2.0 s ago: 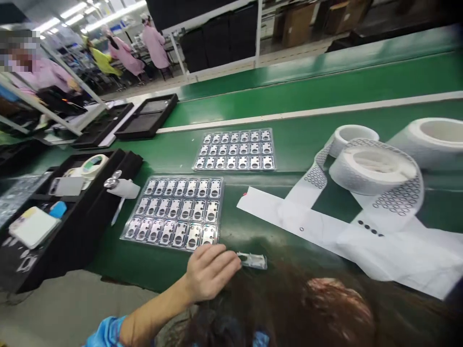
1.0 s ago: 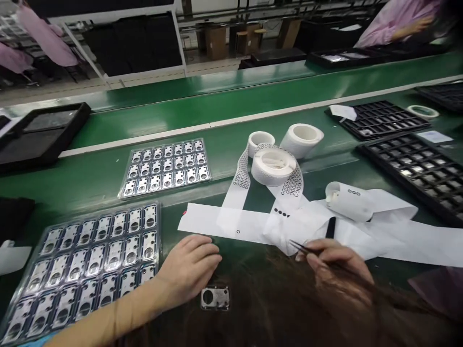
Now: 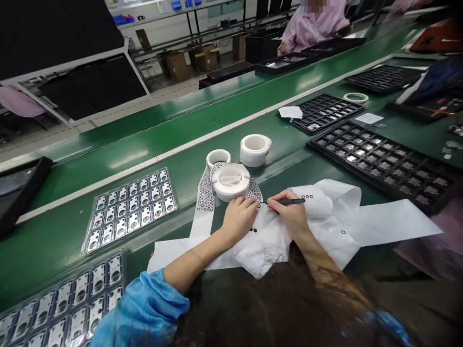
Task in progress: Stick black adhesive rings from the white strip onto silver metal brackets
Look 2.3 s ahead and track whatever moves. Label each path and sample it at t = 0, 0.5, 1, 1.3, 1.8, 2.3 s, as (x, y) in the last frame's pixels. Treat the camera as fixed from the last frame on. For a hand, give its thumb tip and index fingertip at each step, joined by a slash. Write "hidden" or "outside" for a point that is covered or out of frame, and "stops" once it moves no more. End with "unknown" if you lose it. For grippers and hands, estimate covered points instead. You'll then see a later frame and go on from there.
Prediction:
black tweezers: (285, 201) (269, 203) stops
left hand: (256, 210)/(259, 206) (243, 218)/(248, 215) stops
right hand: (267, 200)/(273, 201) (254, 201)/(260, 204) stops

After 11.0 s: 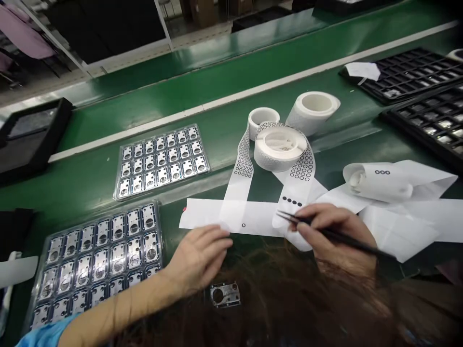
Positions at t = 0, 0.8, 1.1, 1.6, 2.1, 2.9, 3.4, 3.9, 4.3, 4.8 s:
black tweezers: (334, 235) (282, 180) stops
left hand: (221, 251)/(235, 243) (255, 172)/(243, 177) (254, 169)/(246, 169) (256, 171)/(246, 169) (255, 172)/(247, 169) (254, 171)/(247, 171) (254, 171)/(248, 170) (256, 170)/(249, 171) stops
right hand: (297, 224)/(311, 229) (263, 176)/(268, 179) (266, 173)/(270, 177) stops

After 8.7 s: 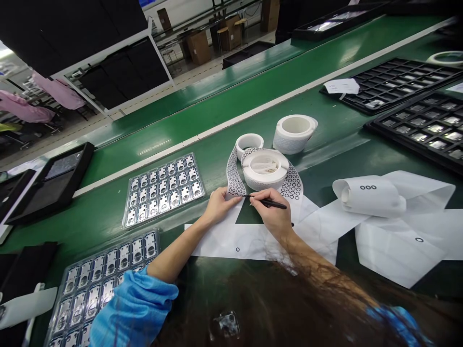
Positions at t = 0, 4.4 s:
silver metal bracket: (228, 325) (237, 331)
left hand: (243, 197)/(242, 195) outside

